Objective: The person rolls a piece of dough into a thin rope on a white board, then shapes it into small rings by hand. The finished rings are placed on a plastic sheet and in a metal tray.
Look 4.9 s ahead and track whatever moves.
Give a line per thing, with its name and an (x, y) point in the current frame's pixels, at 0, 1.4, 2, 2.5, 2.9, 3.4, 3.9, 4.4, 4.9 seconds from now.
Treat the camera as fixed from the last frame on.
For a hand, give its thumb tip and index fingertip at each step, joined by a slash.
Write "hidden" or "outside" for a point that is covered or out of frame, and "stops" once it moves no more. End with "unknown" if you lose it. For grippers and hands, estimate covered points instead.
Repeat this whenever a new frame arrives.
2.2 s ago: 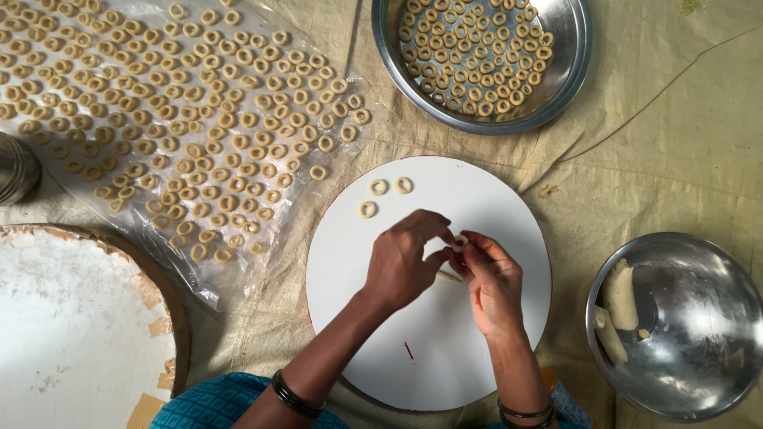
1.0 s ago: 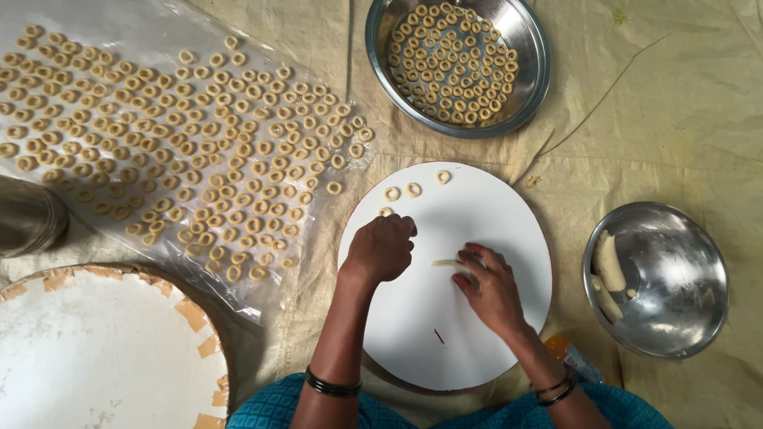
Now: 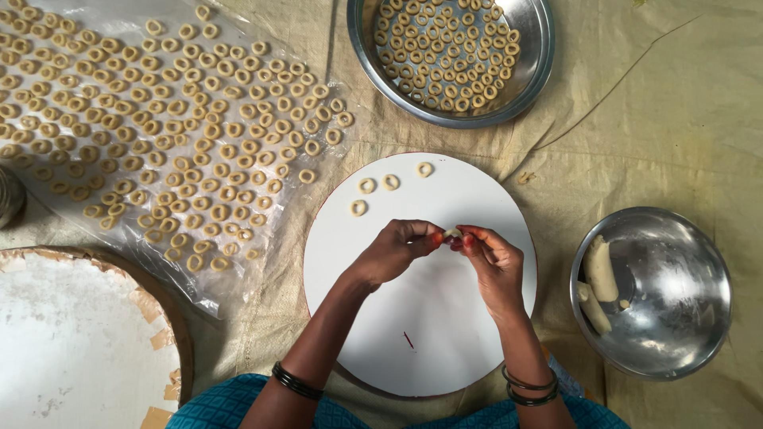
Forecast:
dough piece (rope or ring): (453, 235) (451, 234) (450, 240) (448, 227) (439, 225) (436, 205) (431, 208) (458, 249) (461, 249)
left hand: (438, 242)/(446, 246) (439, 242)/(454, 232) (447, 249)/(453, 239) (451, 238)/(454, 230) (435, 217)/(451, 222) (432, 218)/(443, 213) (438, 227)/(440, 220) (448, 256)/(457, 246) (452, 258)/(460, 245)
right hand: (465, 239)/(459, 230) (457, 250)/(447, 247) (456, 251)/(456, 251) (469, 245)/(467, 244) (464, 246)/(461, 243) (462, 246)/(458, 243) (460, 248)/(455, 247) (470, 246)/(461, 228) (469, 252)/(460, 233)

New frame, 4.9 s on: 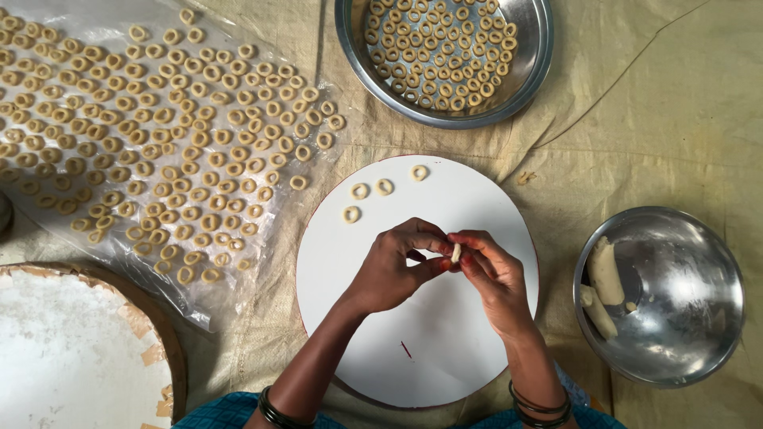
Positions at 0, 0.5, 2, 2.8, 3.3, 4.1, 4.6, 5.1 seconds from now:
left hand: (445, 265)/(453, 251) (445, 247)/(448, 234) (445, 250)/(443, 240) (443, 245)/(448, 243) (444, 244)/(447, 233) (444, 247)/(448, 242) (447, 248)/(447, 227) (443, 245)/(444, 233)

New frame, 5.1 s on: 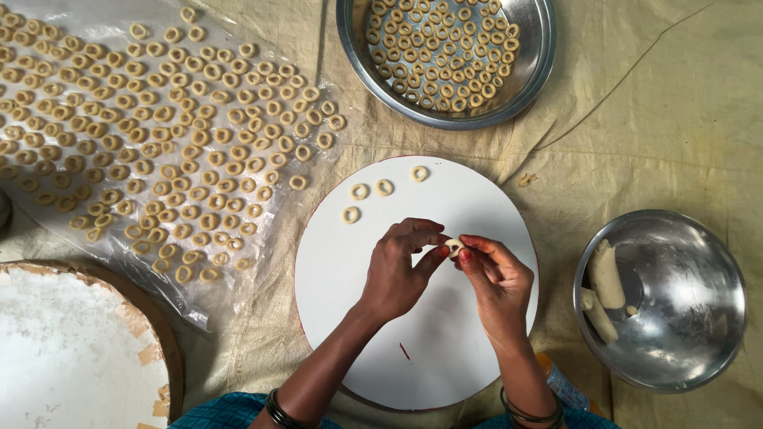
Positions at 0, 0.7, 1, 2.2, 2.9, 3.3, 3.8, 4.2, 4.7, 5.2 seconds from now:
dough piece (rope or ring): (453, 248) (462, 234) (476, 233) (262, 45) (248, 31) (259, 34) stops
small dough ring: (384, 187) (384, 187) (384, 187) (384, 187) (384, 187) (384, 187) (399, 194) (387, 193) (298, 68) (284, 46)
left hand: (444, 251)/(445, 239) (392, 221)/(389, 199) (368, 238)/(354, 200) (210, 174)/(203, 160) (203, 170)/(203, 151) (239, 174)/(248, 156) (275, 197)/(273, 163) (264, 180)/(271, 161) (256, 171)/(260, 155) (249, 166)/(254, 147)
right hand: (464, 254)/(463, 240) (467, 237)/(470, 228) (482, 238)/(486, 229) (255, 39)/(256, 32) (267, 39)/(248, 19) (346, 82)/(351, 76) (405, 201)/(406, 184) (391, 193)/(396, 184) (302, 66)/(303, 60) (296, 41)/(293, 35)

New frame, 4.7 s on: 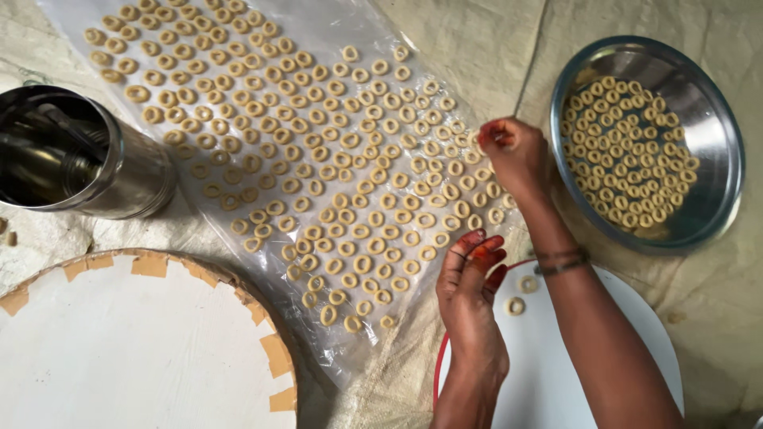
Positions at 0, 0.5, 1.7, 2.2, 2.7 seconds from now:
small dough ring: hidden hidden (593, 294) (487, 163) (409, 69)
small dough ring: (479, 141) (454, 110) (467, 115) (467, 115) hidden
left hand: (481, 256)/(484, 238) (473, 248)/(479, 228) (486, 277)/(493, 248) (488, 256)/(493, 239) (455, 236)/(461, 220)
right hand: (482, 139)/(485, 134) (467, 108)/(465, 102) (587, 299)/(598, 290) (488, 170)/(495, 155) (414, 66)/(411, 56)

